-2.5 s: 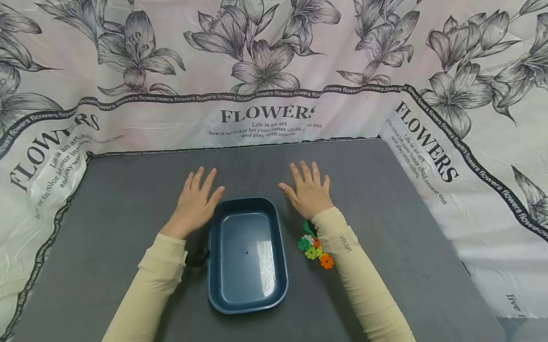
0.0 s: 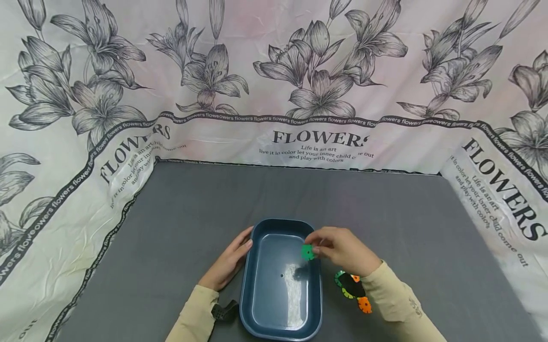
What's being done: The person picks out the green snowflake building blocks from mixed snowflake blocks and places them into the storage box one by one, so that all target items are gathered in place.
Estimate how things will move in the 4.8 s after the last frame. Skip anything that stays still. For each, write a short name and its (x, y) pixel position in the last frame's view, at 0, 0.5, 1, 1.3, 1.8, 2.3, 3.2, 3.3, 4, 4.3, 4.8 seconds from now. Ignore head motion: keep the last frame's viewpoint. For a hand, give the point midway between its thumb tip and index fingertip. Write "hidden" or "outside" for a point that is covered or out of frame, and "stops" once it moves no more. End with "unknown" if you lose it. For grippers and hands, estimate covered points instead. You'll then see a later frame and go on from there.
green snowflake block: (308, 252) (267, 295) (261, 317) stops
green snowflake block: (376, 275) (376, 275) (376, 275) (376, 275) (376, 275) (376, 275) (376, 275) (376, 275) (377, 272) (377, 274) (370, 266)
right hand: (313, 247) (272, 286) (268, 305) (267, 308) (266, 304) (313, 281) (383, 274) (383, 273) (378, 273) (380, 274) (374, 259)

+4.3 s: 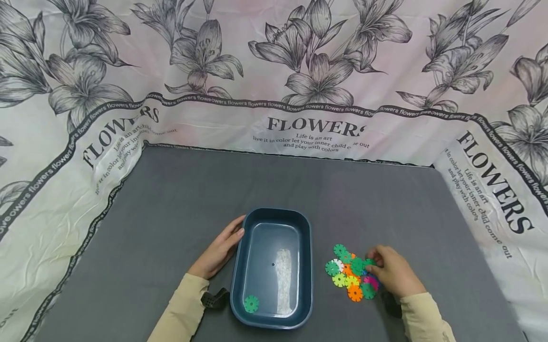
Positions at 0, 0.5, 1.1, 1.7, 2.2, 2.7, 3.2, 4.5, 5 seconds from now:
green snowflake block: (367, 264) (362, 256) (310, 241) (264, 261) (253, 283) stops
green snowflake block: (368, 291) (368, 291) (368, 291) (368, 291) (368, 291) (368, 291) (368, 291) (370, 291) (343, 260)
right hand: (370, 263) (365, 249) (317, 234) (272, 253) (260, 276) (260, 274) (332, 248) (375, 287) (349, 256)

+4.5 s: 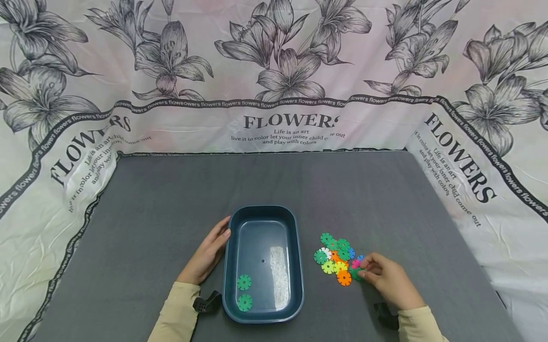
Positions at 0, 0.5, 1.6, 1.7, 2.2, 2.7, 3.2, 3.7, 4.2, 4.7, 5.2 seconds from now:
green snowflake block: (357, 274) (329, 247) (248, 259) (245, 260) (243, 261) (243, 266) stops
right hand: (362, 269) (335, 242) (255, 252) (254, 253) (250, 256) (252, 259) (255, 252) (301, 224) (343, 240) stops

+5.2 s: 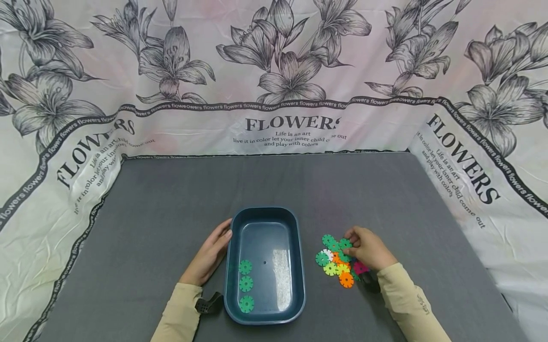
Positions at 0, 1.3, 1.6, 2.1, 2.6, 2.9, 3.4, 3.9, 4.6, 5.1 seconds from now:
green snowflake block: (345, 245) (290, 231) (265, 236) (248, 249) stops
right hand: (348, 245) (299, 227) (274, 231) (255, 243) (254, 244) (254, 245) (255, 245) (294, 227) (345, 252) (346, 253)

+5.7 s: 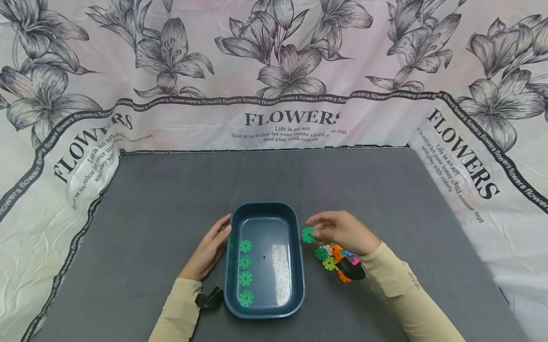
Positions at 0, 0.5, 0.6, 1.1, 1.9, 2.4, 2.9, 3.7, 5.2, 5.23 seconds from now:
green snowflake block: (308, 235) (267, 261) (264, 268) (259, 291) stops
pink snowflake block: (355, 261) (355, 261) (355, 261) (355, 261) (355, 261) (355, 261) (355, 261) (361, 262) (320, 240) (322, 242)
right hand: (314, 231) (271, 253) (268, 259) (262, 283) (265, 284) (279, 252) (342, 245) (360, 263) (326, 237) (328, 239)

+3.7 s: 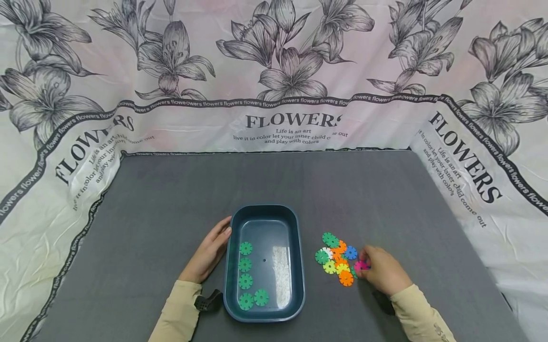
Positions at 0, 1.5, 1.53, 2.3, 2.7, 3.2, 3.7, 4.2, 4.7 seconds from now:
green snowflake block: (322, 256) (322, 256) (322, 256) (322, 256) (322, 251) (296, 236) (268, 262) (259, 277) (259, 281)
pink snowflake block: (361, 266) (320, 243) (322, 245) (330, 258) (334, 264) stops
right hand: (361, 267) (327, 241) (328, 242) (324, 257) (327, 247) (301, 232) (271, 254) (264, 269) (265, 273)

